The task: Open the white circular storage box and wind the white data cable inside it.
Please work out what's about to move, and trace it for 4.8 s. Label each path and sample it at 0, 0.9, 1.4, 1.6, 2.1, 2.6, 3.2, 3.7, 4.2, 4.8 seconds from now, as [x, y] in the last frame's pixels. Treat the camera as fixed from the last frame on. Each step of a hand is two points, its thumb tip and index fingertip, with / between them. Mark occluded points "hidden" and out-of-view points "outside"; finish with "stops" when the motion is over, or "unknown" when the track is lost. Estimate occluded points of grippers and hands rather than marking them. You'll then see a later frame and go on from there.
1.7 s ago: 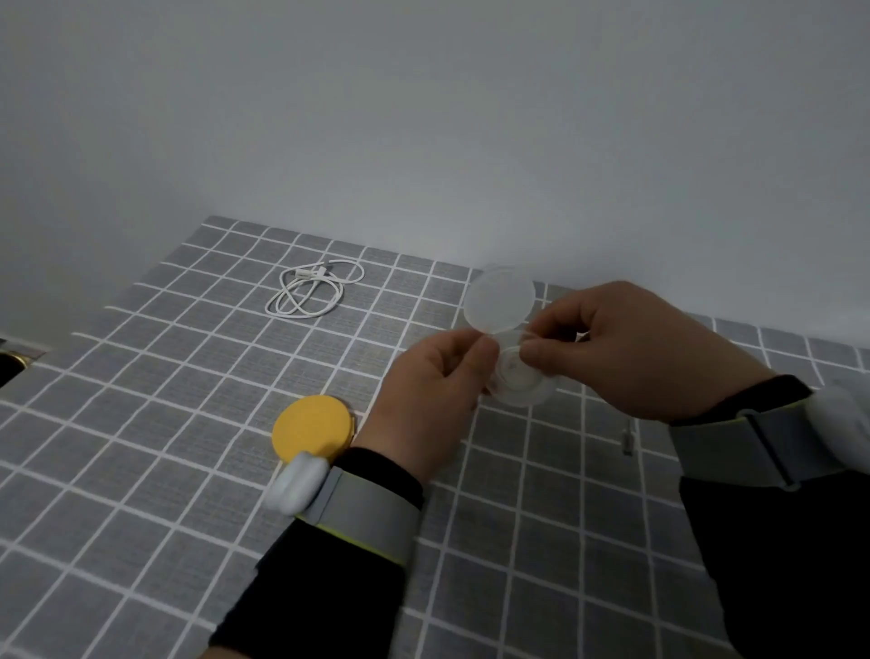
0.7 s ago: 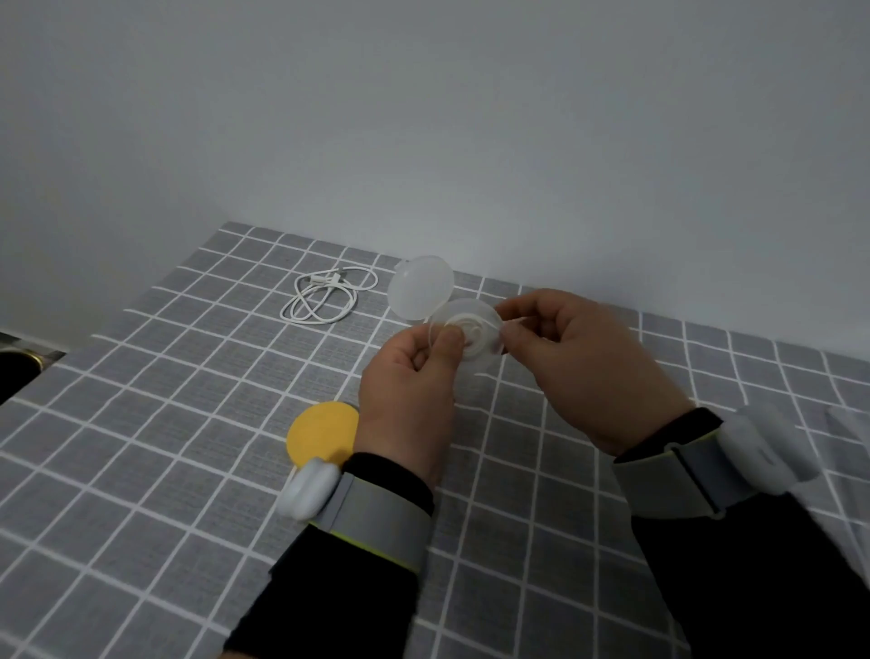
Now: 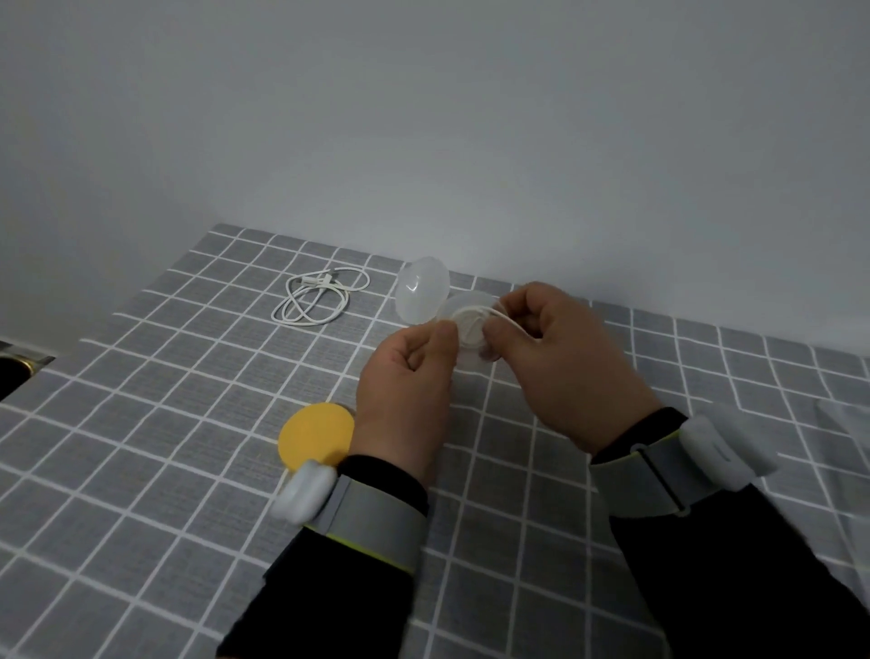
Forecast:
translucent white round storage box: [470, 327] [510, 364] [468, 339] [455, 334] [449, 335] [458, 335] [475, 339] [476, 343] [478, 347] [483, 351]
white data cable: [474, 325] [514, 361] [476, 340] [464, 335] [459, 336] [461, 333] [478, 336] [476, 341] [478, 343] [483, 349]
left hand: [444, 322]/[452, 331] [518, 353]/[503, 366] [460, 327]/[457, 345] [445, 322]/[444, 342] [442, 321]/[443, 341] [457, 326]/[453, 344] [457, 331]/[466, 345] [446, 330]/[467, 351] [449, 321]/[470, 336] [447, 321]/[464, 334]
right hand: [483, 318]/[485, 326] [512, 331]/[493, 324] [501, 320]/[506, 325] [485, 335]/[490, 342] [486, 343]/[493, 359] [474, 347]/[480, 356] [463, 353]/[496, 319] [473, 345]/[478, 321] [476, 346]/[483, 325] [482, 350]/[482, 318]

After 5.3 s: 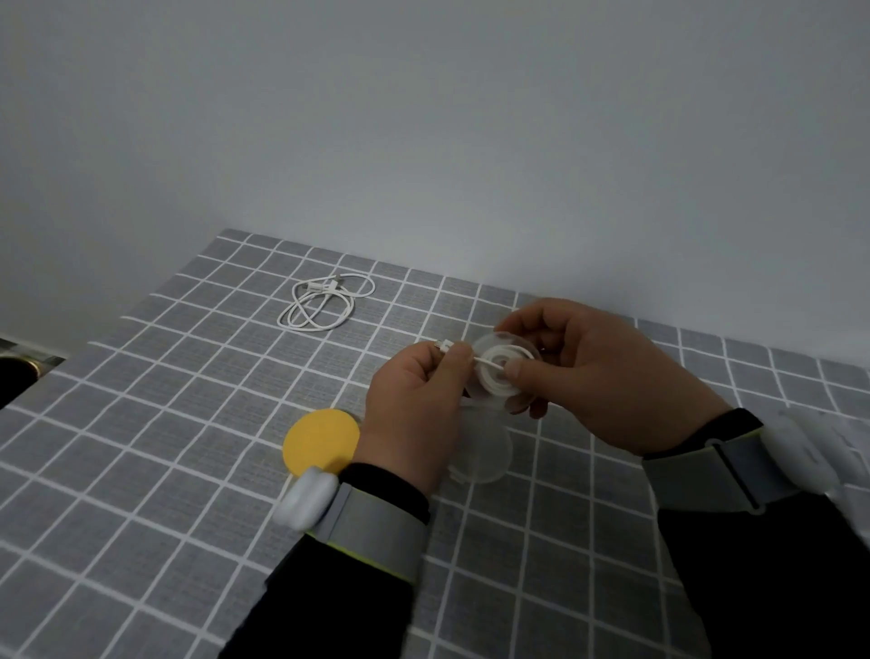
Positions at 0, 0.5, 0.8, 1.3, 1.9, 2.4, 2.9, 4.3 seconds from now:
translucent white round storage box: [500, 371] [511, 375] [499, 366] [483, 362] [445, 346] [467, 347] [477, 347] [485, 344]
white data cable: [500, 368] [514, 372] [503, 364] [487, 358] [447, 343] [466, 334] [476, 345] [482, 341]
left hand: [467, 340]/[474, 378] [490, 352]/[495, 361] [479, 346]/[488, 355] [460, 345]/[476, 354] [428, 334]/[451, 338] [443, 331]/[462, 327] [434, 307]/[480, 325] [473, 334]/[478, 318]
right hand: [506, 366]/[497, 335] [511, 369]/[501, 335] [514, 360]/[503, 340] [496, 360]/[491, 292] [461, 432]/[440, 317] [473, 355]/[480, 325] [481, 334]/[483, 313] [487, 321]/[486, 318]

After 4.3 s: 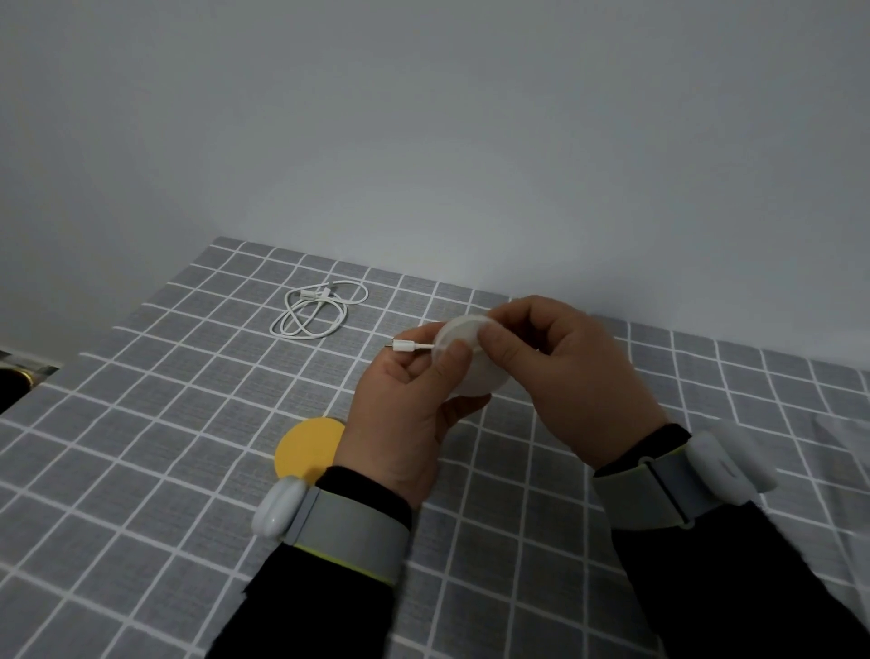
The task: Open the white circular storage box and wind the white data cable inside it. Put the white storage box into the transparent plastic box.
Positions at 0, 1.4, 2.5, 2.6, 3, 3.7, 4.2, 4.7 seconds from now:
translucent white round storage box: [470, 355] [823, 381] outside outside outside stops
white data cable: [468, 352] [835, 381] outside outside outside stops
transparent plastic box: [846, 469] [846, 469] [846, 469] [846, 469] [846, 469] [780, 473] outside outside
left hand: [464, 341]/[469, 325] [783, 384]/[761, 370] outside outside outside outside [851, 605]/[736, 510] outside/[467, 617]
right hand: [478, 329]/[476, 325] [867, 378]/[856, 390] outside outside outside outside outside outside

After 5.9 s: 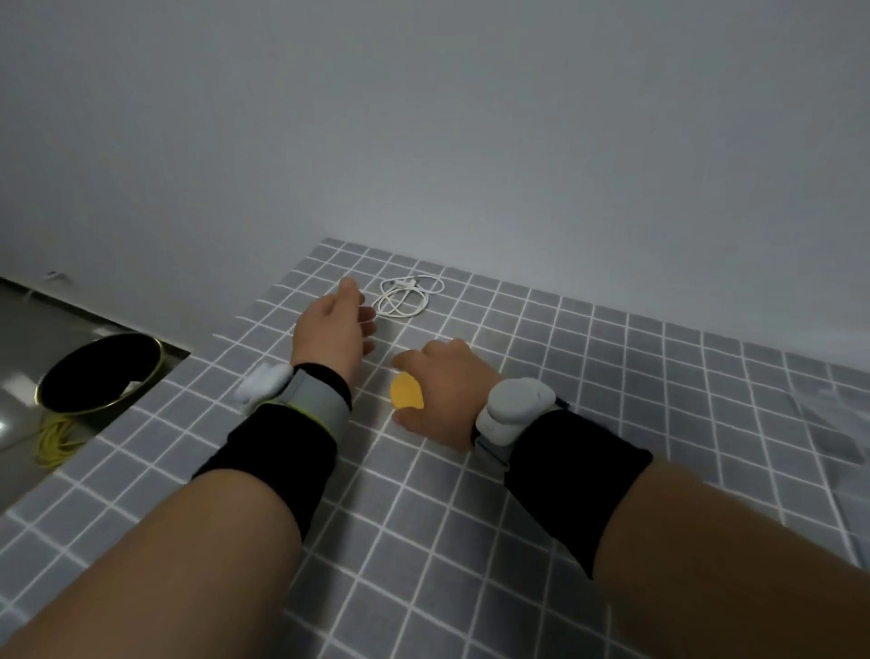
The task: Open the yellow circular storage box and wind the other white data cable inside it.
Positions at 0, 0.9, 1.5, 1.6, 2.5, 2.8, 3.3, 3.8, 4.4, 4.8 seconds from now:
yellow round storage box: [411, 390] [508, 325] [511, 328] [510, 333] [514, 327] [482, 311] [400, 301] [396, 304] [406, 303] [412, 303]
white data cable: [405, 295] [405, 295] [405, 295] [405, 295] [405, 295] [405, 295] [425, 276] [433, 295] [493, 313] [493, 316]
left hand: [348, 278]/[368, 303] [497, 301]/[512, 319] [497, 305]/[515, 323] [495, 308]/[520, 326] [502, 300]/[531, 316] [475, 303]/[491, 304] [395, 300]/[406, 293] [388, 300]/[403, 293] [398, 299]/[413, 293] [405, 299]/[418, 293]
right hand: [396, 413]/[396, 356] [500, 342]/[511, 301] [520, 320]/[521, 302] [553, 298]/[549, 293] [509, 337]/[517, 312] [552, 303]/[549, 291] [442, 278]/[434, 270] [447, 299]/[441, 298] [514, 290]/[517, 288] [497, 314]/[516, 319]

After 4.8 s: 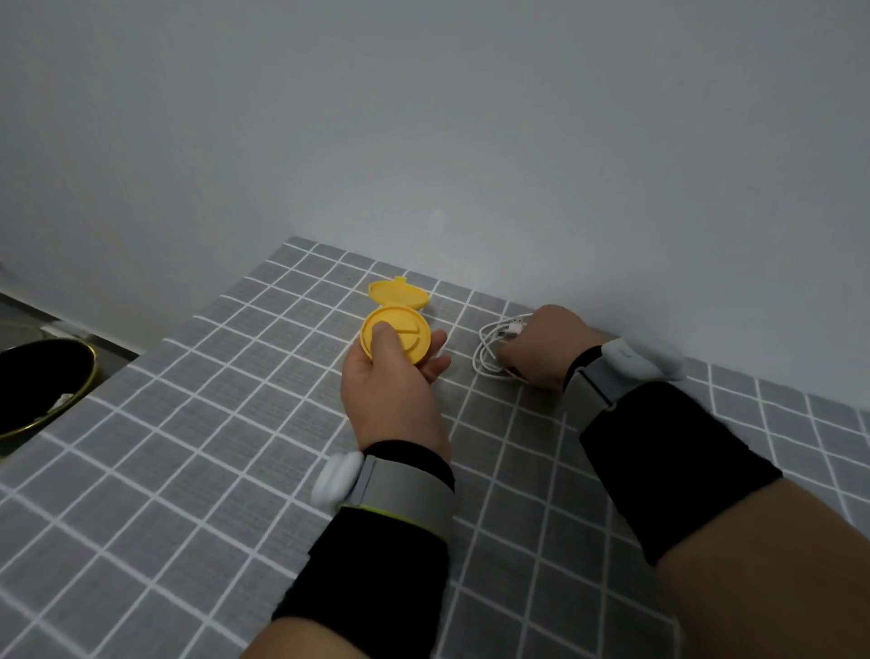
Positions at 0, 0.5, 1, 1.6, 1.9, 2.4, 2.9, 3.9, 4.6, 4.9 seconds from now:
yellow round storage box: [396, 336] [401, 335] [413, 336] [419, 331] [415, 329] [426, 317] [427, 325] [438, 323] [436, 320] [410, 323]
white data cable: [499, 348] [483, 331] [486, 324] [495, 339] [510, 336] [522, 344] [486, 361] [482, 373] [482, 366] [504, 362]
left hand: [385, 329]/[404, 322] [386, 328]/[388, 312] [400, 329]/[403, 304] [426, 318]/[410, 306] [419, 313]/[404, 302] [423, 302]/[412, 285] [447, 310]/[422, 295] [454, 309]/[439, 297] [442, 307]/[434, 299] [419, 306]/[407, 301]
right hand: [504, 346]/[530, 355] [492, 335]/[518, 348] [500, 313]/[501, 307] [544, 277]/[529, 272] [609, 264]/[592, 265] [547, 276]/[528, 268] [509, 318]/[495, 314] [495, 338]/[493, 329] [472, 358]/[479, 387] [579, 334]/[564, 334]

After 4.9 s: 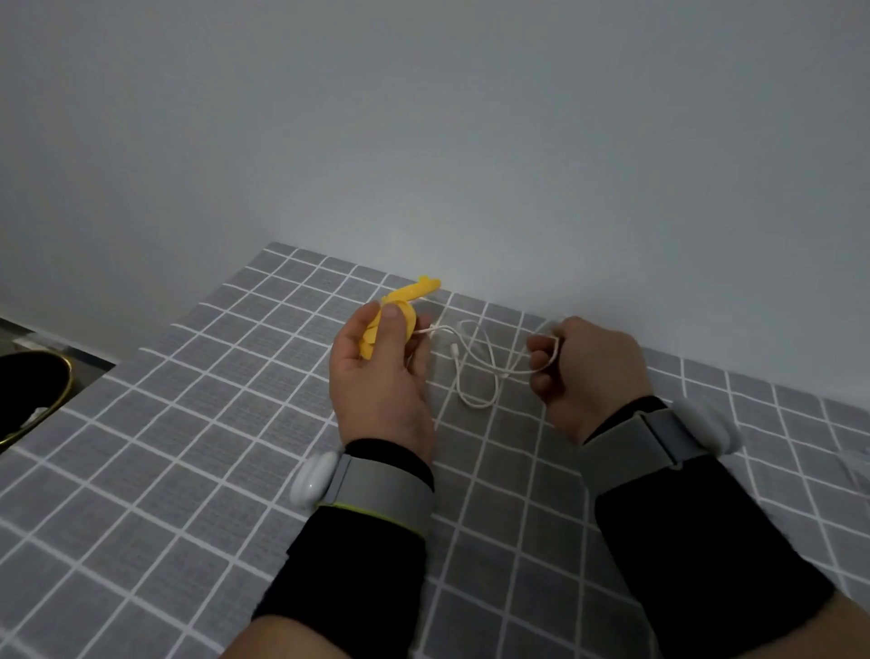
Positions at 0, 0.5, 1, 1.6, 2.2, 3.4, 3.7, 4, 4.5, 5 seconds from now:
yellow round storage box: [389, 326] [421, 324] [436, 330] [465, 339] [465, 340] [487, 344] [518, 350] [529, 361] [500, 343] [480, 336]
white data cable: [480, 361] [513, 370] [521, 413] [485, 304] [453, 334] [512, 410] [570, 420] [580, 423] [552, 422] [506, 439]
left hand: [397, 309]/[385, 304] [431, 309]/[420, 297] [459, 324]/[425, 287] [463, 330]/[469, 317] [452, 333]/[472, 322] [446, 330]/[413, 304] [505, 337]/[513, 359] [530, 357]/[527, 372] [508, 336]/[512, 355] [483, 328]/[486, 345]
right hand: [554, 333]/[539, 333] [598, 303]/[610, 270] [514, 326]/[513, 350] [501, 321]/[495, 313] [474, 341]/[477, 344] [500, 329]/[494, 344] [528, 326]/[523, 343] [536, 330]/[531, 350] [529, 316]/[521, 326] [494, 324]/[486, 344]

